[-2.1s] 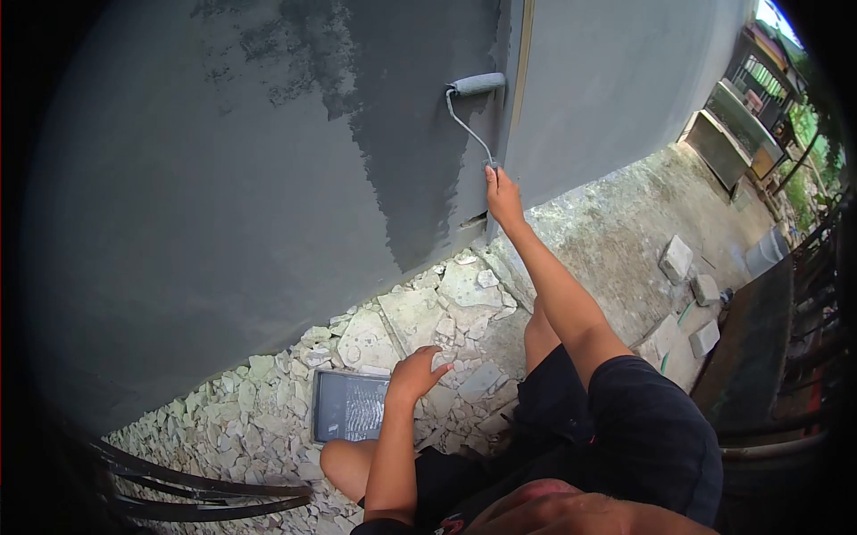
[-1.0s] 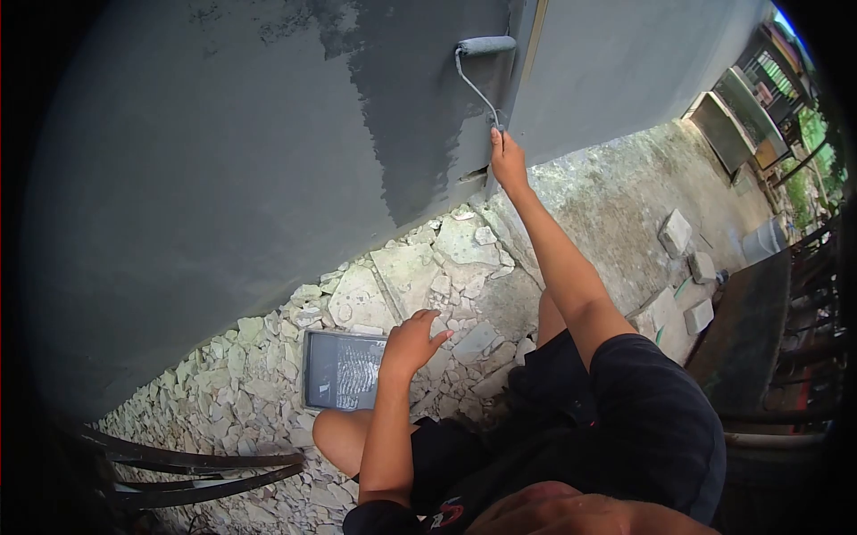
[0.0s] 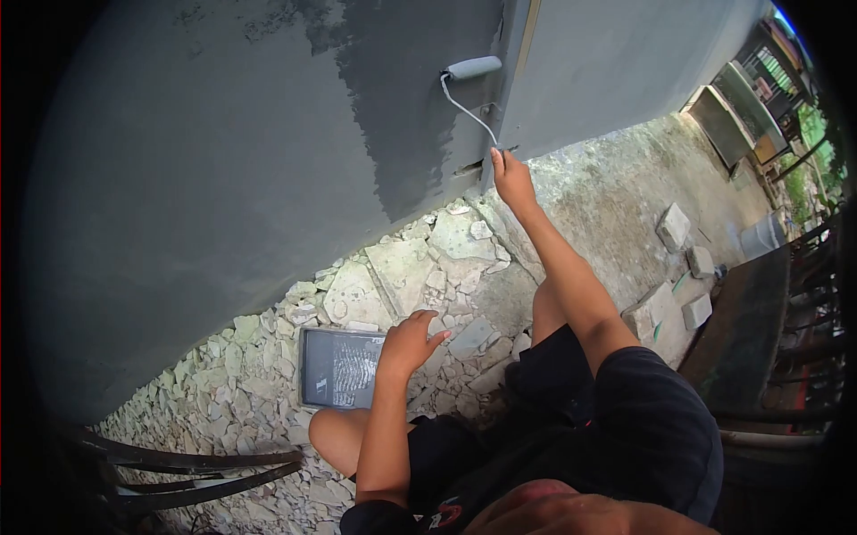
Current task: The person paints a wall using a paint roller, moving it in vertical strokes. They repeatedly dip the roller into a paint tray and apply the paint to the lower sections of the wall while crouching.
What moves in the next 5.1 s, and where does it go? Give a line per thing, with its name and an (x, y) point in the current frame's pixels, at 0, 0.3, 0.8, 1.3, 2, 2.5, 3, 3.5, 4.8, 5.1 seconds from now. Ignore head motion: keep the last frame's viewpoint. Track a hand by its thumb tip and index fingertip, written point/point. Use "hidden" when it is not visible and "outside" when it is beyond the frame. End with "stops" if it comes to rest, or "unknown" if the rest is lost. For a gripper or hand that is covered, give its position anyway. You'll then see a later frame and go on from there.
small paint roller with black handle: (467, 111) (466, 147) (468, 77) (459, 137) (423, 145) (433, 200) (438, 155) (447, 148) (457, 179) (459, 151)
left hand: (449, 333)/(434, 313) (451, 336)/(435, 316) (456, 340)/(440, 322) (458, 334)/(443, 317) (456, 345)/(441, 327) (462, 339)/(447, 320) (461, 342)/(447, 324) (461, 341)/(445, 322) (459, 341)/(446, 323) (465, 339)/(451, 321)
right hand: (491, 151)/(498, 164) (489, 181)/(497, 193) (490, 120)/(495, 138) (477, 172)/(481, 179) (444, 183)/(452, 186) (451, 230)/(459, 238) (454, 191)/(459, 199) (459, 184)/(462, 193) (474, 207)/(481, 215) (477, 186)/(482, 195)

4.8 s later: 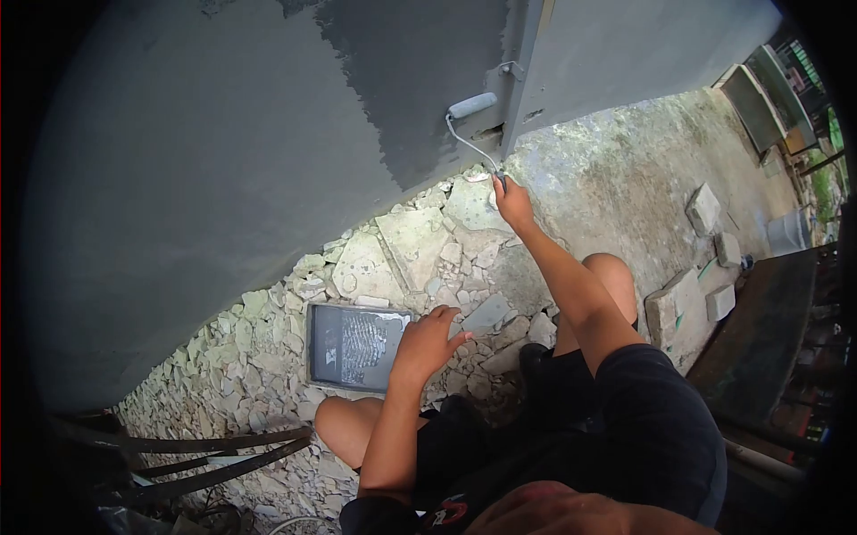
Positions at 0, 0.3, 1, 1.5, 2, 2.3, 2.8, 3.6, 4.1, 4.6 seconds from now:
small paint roller with black handle: (473, 146) (475, 115) (479, 132) (482, 150) (479, 158) (475, 147) (474, 153) (451, 153) (446, 185) (446, 178)
right hand: (492, 178)/(499, 186) (495, 154)/(501, 164) (501, 167)/(508, 177) (505, 182)/(513, 192) (500, 187)/(507, 197) (493, 177)/(498, 186) (493, 184)/(501, 194) (474, 191)/(480, 198) (465, 212)/(474, 222) (467, 203)/(481, 212)

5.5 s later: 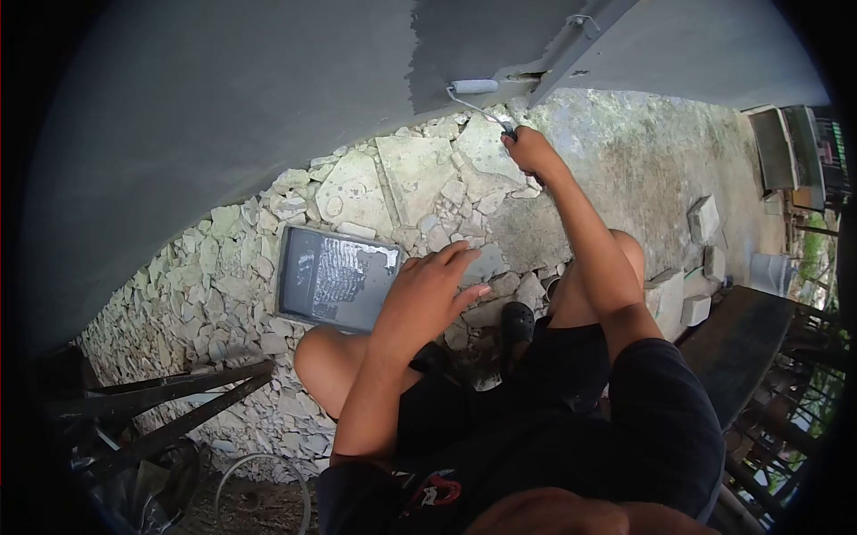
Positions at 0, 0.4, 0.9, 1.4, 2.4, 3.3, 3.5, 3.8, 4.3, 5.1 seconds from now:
small paint roller with black handle: (479, 110) (480, 112) (509, 131) (418, 140) (444, 144) (443, 144) (479, 131) (495, 108) (489, 110) (482, 112)
right hand: (502, 137)/(516, 147) (502, 143)/(509, 145) (492, 147)/(490, 156) (410, 170)/(410, 186) (427, 159)/(424, 172) (427, 161)/(426, 176) (464, 139)/(460, 152) (472, 117)/(466, 128) (468, 120)/(462, 132) (457, 126)/(454, 137)

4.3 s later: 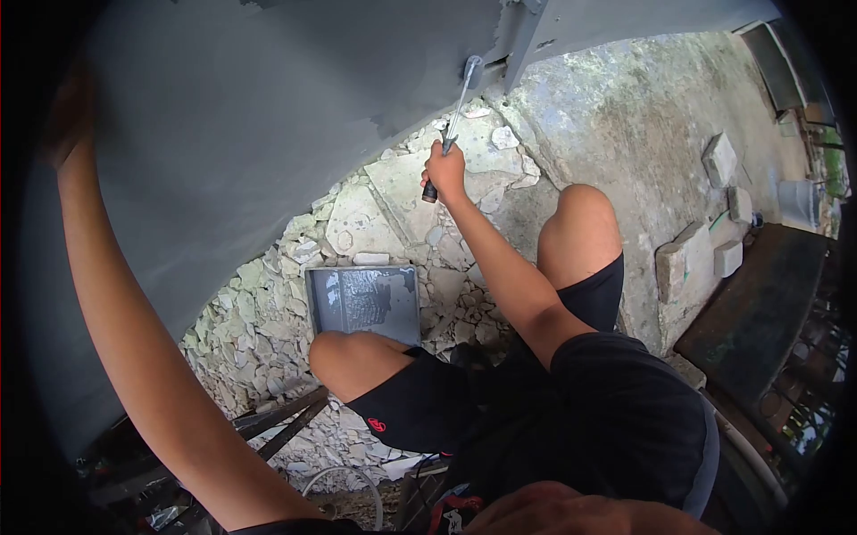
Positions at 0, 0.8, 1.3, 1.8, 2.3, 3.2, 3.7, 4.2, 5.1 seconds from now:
small paint roller with black handle: (454, 122) (443, 133) (465, 119) (476, 108) (454, 104) (468, 94) (457, 93) (481, 78) (457, 103)
right hand: (435, 139)/(434, 153) (422, 155)/(422, 166) (445, 130)/(445, 138) (460, 125)/(455, 149) (433, 116)/(428, 138) (449, 103)/(444, 123) (435, 103)/(430, 124) (459, 87)/(452, 107) (437, 111)/(431, 132)

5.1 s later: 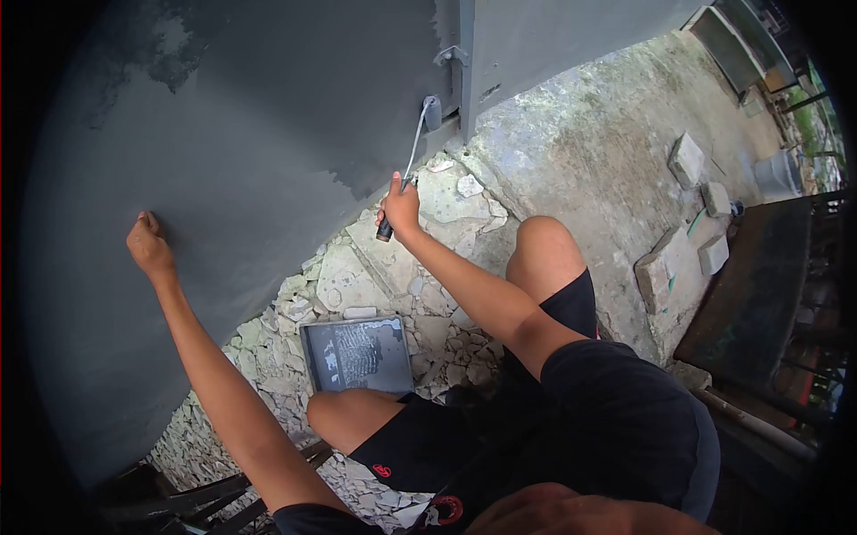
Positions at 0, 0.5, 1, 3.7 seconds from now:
small paint roller with black handle: (411, 160) (434, 147) (439, 155) hidden
left hand: (140, 213)/(149, 233) (142, 218)/(143, 208) (144, 218)/(143, 207) unknown
right hand: (395, 170)/(392, 189) (419, 155)/(413, 174) (427, 160)/(423, 178) unknown

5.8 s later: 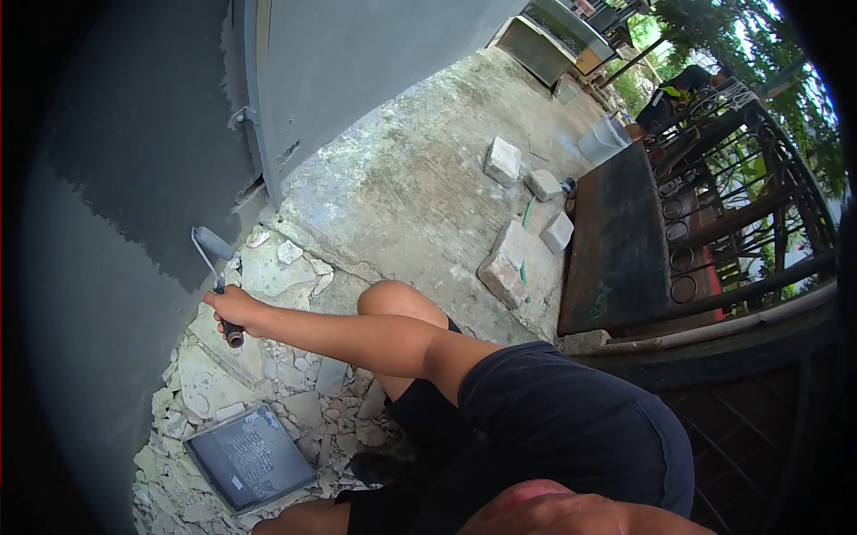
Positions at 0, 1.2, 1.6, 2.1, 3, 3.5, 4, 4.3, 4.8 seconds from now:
small paint roller with black handle: (217, 278) (224, 269) (215, 279) (213, 280) (123, 256) (100, 197) hidden hidden (50, 201)
left hand: outside outside (353, 528)/(335, 508) (252, 384)/(263, 361) (165, 435)/(163, 442) unknown
right hand: (203, 296)/(213, 305) (208, 287)/(218, 298) (202, 294)/(214, 308) (203, 295)/(216, 308) (177, 291)/(191, 284) (137, 240)/(156, 237) (78, 197)/(104, 195) unknown

